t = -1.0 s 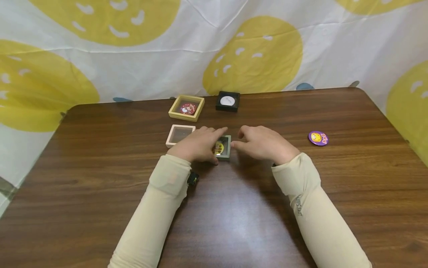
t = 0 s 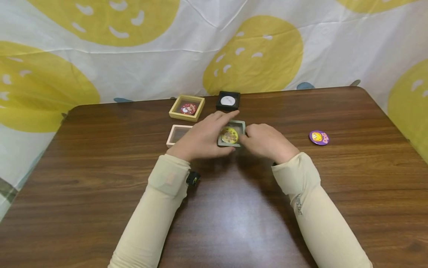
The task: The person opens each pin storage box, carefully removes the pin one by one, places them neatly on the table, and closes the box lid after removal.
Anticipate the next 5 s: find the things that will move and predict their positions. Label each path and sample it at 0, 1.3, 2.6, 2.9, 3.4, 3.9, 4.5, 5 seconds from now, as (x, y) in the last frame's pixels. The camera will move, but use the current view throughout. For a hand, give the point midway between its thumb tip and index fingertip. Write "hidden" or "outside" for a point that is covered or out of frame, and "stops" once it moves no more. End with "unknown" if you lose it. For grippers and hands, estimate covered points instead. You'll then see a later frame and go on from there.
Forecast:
left hand: (232, 131) (222, 126) (233, 132) (235, 129) (237, 135) (235, 137) (238, 139) (238, 135)
right hand: (239, 140) (238, 133) stops

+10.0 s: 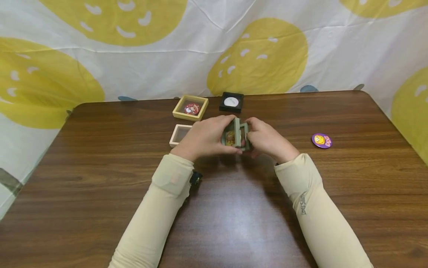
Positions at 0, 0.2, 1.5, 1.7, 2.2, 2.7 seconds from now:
round yellow patterned pin: (231, 138) (231, 138) (238, 138) (238, 138) (239, 137) (240, 135)

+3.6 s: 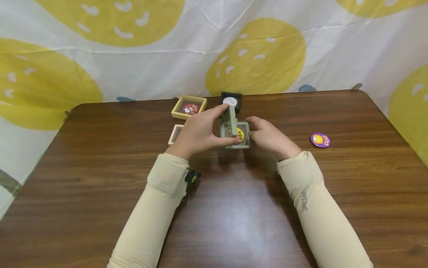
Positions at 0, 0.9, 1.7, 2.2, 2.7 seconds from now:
round yellow patterned pin: (238, 134) (239, 134) (240, 133) (244, 130) (254, 126)
right hand: (241, 127) (228, 136) (227, 137) (237, 131) (248, 127)

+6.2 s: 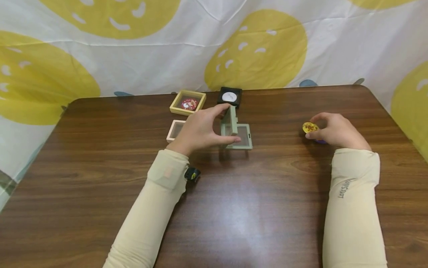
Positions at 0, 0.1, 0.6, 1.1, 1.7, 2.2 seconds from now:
round yellow patterned pin: (310, 129) (309, 129) (306, 133) (305, 134) (304, 134) (301, 134)

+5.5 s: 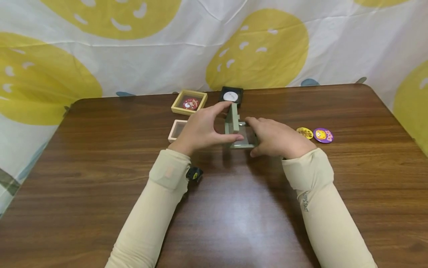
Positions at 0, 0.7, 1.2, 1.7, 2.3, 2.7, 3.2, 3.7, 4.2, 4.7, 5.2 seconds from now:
left hand: (232, 122) (231, 121) (230, 120) (230, 120) (231, 120) (234, 125) (235, 127) (236, 130) stops

